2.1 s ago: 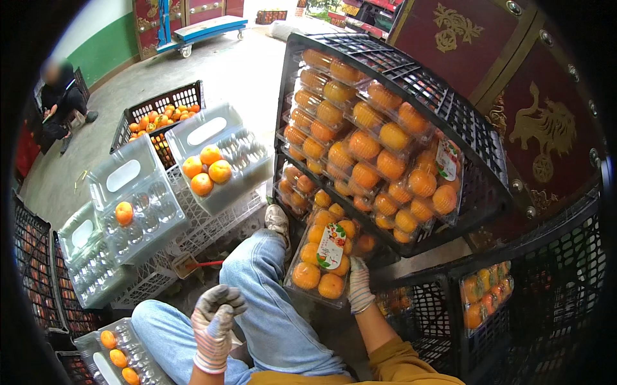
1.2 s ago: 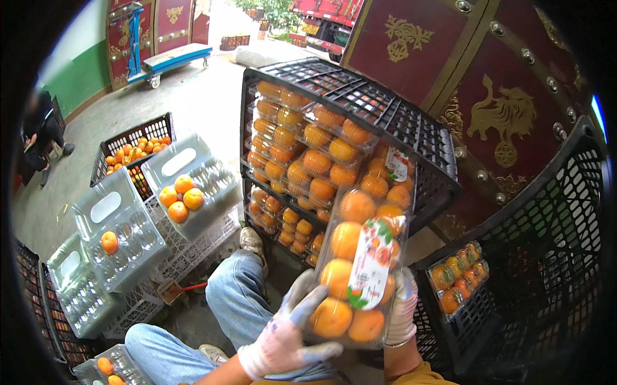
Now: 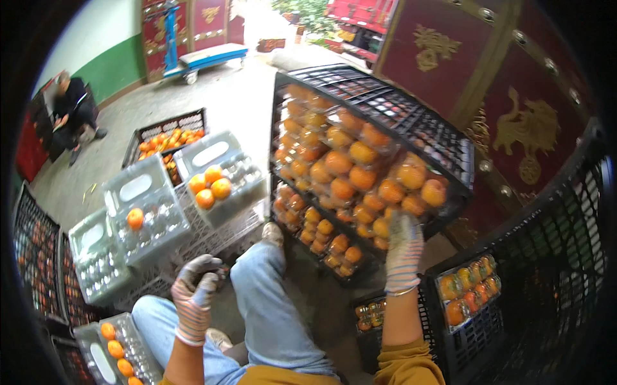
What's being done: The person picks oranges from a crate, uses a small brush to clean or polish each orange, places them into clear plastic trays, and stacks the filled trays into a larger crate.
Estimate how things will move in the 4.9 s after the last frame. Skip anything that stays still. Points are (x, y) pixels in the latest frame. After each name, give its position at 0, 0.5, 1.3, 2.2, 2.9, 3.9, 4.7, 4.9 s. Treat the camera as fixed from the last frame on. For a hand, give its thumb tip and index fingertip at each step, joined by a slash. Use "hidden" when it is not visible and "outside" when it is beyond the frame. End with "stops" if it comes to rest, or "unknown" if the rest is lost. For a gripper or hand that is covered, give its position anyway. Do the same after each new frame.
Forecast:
red-handled brush: hidden (203, 271) (222, 258) (214, 255) (202, 282) (212, 266) (213, 260) (232, 246)
orange fruit: hidden hidden outside outside (159, 293) (107, 283) (106, 275) (106, 275)
left hand: (213, 277)/(209, 260) (117, 361)/(111, 355) outside outside (143, 295)/(161, 288) (115, 285)/(95, 281) (92, 339)/(83, 337) outside
right hand: (408, 220)/(402, 215) (210, 278)/(204, 287) (215, 258)/(218, 257) (211, 255)/(214, 253) (200, 278)/(204, 276) (212, 264)/(215, 263) (212, 257)/(211, 255) (231, 253)/(227, 240)

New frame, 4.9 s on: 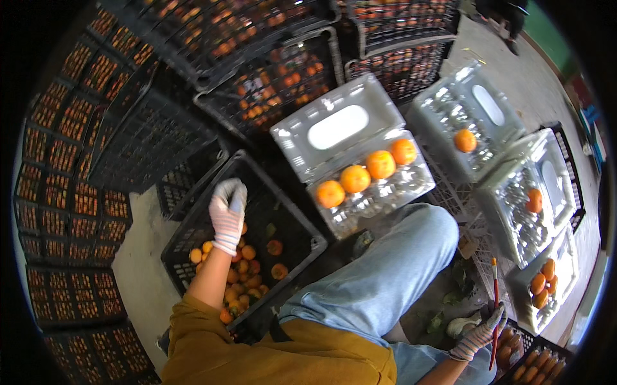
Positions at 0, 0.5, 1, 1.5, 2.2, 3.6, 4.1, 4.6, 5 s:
red-handled brush: (496, 310) (501, 316) (493, 318) (487, 314) (485, 329) (485, 321) (485, 340) (472, 348) (479, 351)
orange fruit: (275, 247) (279, 248) (283, 251) (325, 225) (533, 245) hidden hidden hidden hidden
orange fruit: hidden hidden hidden hidden hidden (270, 232) (455, 254) (474, 267) (530, 284)
left hand: (251, 191)/(246, 182) (286, 247)/(272, 241) (287, 245)/(286, 243) (325, 245)/(333, 205) (543, 235)/(539, 243) (262, 232)/(276, 223) (439, 233)/(452, 241) (463, 245)/(470, 260) (519, 285)/(520, 264)
right hand: (491, 313)/(501, 304) (497, 322)/(507, 313) (496, 312)/(495, 310) (492, 313)/(491, 309) (490, 323)/(490, 318) (489, 317)/(488, 312) (489, 337)/(488, 336) (476, 331)/(475, 332) (484, 338)/(483, 339)

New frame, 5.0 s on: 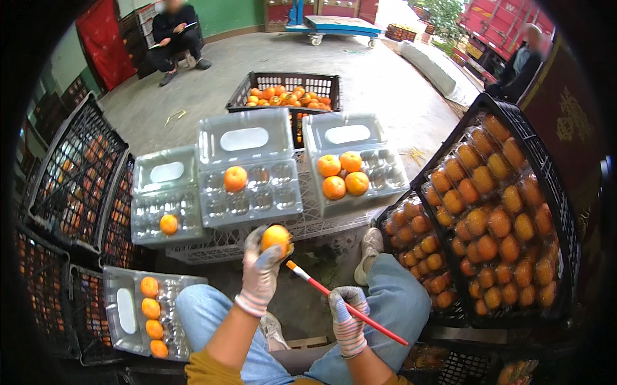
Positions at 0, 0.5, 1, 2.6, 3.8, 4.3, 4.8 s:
red-handled brush: (347, 304) (356, 306) (344, 284) (356, 250) (312, 320) (340, 321) (334, 326)
orange fruit: (276, 241) (373, 160) stops
orange fruit: hidden hidden hidden hidden (283, 310) (264, 297) (265, 291)
orange fruit: hidden hidden hidden hidden (287, 327) (270, 321) (271, 317)
left hand: (280, 247)/(274, 228) (374, 170)/(368, 148) (140, 277)/(136, 265) outside (287, 332)/(271, 296) (244, 296)/(270, 296) (246, 291)/(280, 294)
right hand: (332, 297)/(334, 296) (340, 288)/(340, 288) (339, 272)/(339, 274) (375, 257)/(342, 245) (292, 311)/(292, 292) (324, 313)/(319, 307) (311, 316)/(306, 312)

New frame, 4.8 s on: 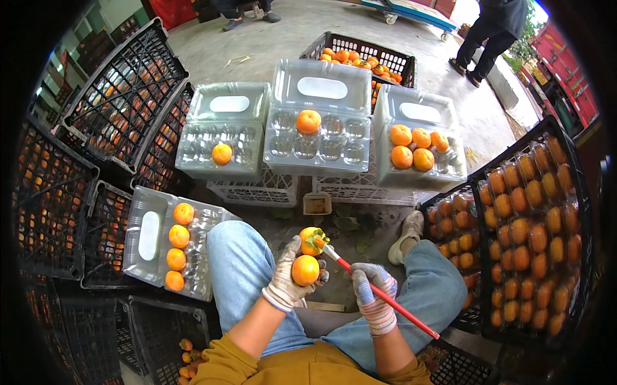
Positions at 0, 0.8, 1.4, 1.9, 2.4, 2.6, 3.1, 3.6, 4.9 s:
red-handled brush: (378, 291) (395, 271) (381, 264) (379, 266) (374, 260) (377, 260) (372, 254) (399, 235) (319, 287)
orange fruit: (311, 241) (203, 155) stops
orange fruit: (306, 270) (207, 177) (229, 180) (310, 220) (288, 194) (246, 156) stops
left hand: (293, 237)/(325, 248) (212, 158)/(196, 154) (207, 167)/(227, 165) (291, 205)/(316, 213) (289, 194)/(286, 183) (257, 162)/(237, 145) (254, 155)/(233, 143) (162, 342)/(157, 342) (171, 280)/(191, 262)
right hand: (358, 274)/(354, 269) (390, 255)/(386, 254) (375, 251)/(371, 249) (365, 253)/(361, 248) (364, 246)/(361, 241) (368, 245)/(365, 243) (363, 240)/(361, 237) (385, 226)/(384, 220) (311, 280)/(308, 274)

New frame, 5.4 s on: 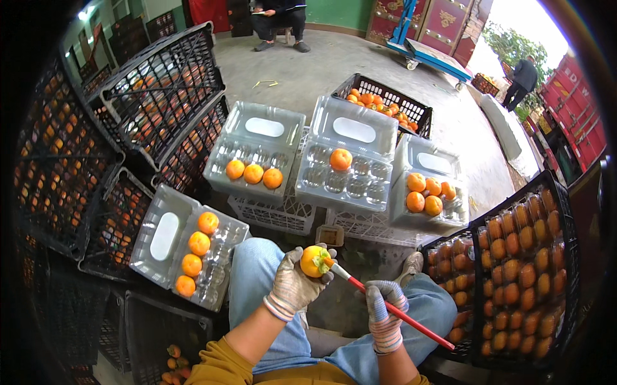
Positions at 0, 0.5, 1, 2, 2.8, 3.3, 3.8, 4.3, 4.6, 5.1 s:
red-handled brush: (389, 305) (410, 292) (403, 287) (400, 282) (410, 265) (431, 252) (428, 264) (431, 268) (417, 276) (344, 302)
orange fruit: (315, 261) (317, 161) (318, 153) stops
orange fruit: hidden hidden hidden hidden hidden hidden hidden hidden (208, 353) (259, 294)
reddish orange fruit: hidden hidden hidden hidden hidden (206, 357) (189, 358) (203, 364) (210, 366) (251, 323)
left hand: (298, 249)/(324, 246) (321, 174)/(321, 142) (287, 176)/(281, 139) (297, 171)/(290, 137) (216, 375)/(210, 365) (209, 359)/(195, 350) (176, 349)/(182, 349) (216, 362)/(208, 354) (206, 352)/(202, 351) (242, 300)/(266, 297)
right hand: (370, 289)/(368, 287) (403, 277)/(400, 277) (395, 271)/(390, 274) (392, 266)/(389, 267) (406, 260)/(404, 258) (426, 255)/(429, 242) (419, 264)/(419, 251) (421, 263)/(420, 258) (405, 266)/(405, 263) (324, 287)/(323, 272)

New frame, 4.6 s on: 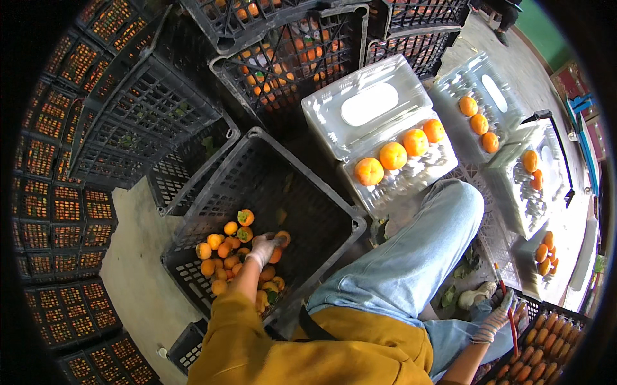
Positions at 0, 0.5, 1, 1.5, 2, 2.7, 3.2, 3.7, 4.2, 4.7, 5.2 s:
red-handled brush: (508, 308) (503, 295) (500, 306) (500, 319) (503, 316) (505, 323) (505, 320) (502, 321) (503, 325) (500, 322) (500, 317)
orange fruit: (281, 239) (486, 250) (505, 272) (497, 250) (504, 256) (448, 157) stops
reddish orange fruit: (274, 254) (453, 269) (484, 275) (472, 267) (479, 270) hidden hidden (516, 239) (502, 274) (490, 269) hidden
left hand: (284, 238)/(277, 233) (475, 246)/(471, 251) (489, 286)/(510, 253) (491, 231)/(490, 250) (500, 247)/(496, 251) (440, 165)/(439, 143) (433, 158)/(434, 148) (517, 250)/(519, 224) (491, 297)/(510, 261) (494, 265)/(494, 256) (585, 199)/(580, 195)
right hand: (509, 293)/(508, 291) (504, 274)/(506, 261) (506, 281)/(506, 270) (503, 298)/(500, 290) (509, 300)/(505, 292) (515, 311)/(510, 301) (515, 307)/(509, 297) (512, 306)/(509, 297) (513, 311)/(509, 301) (508, 308)/(505, 299) (510, 302)/(504, 293)

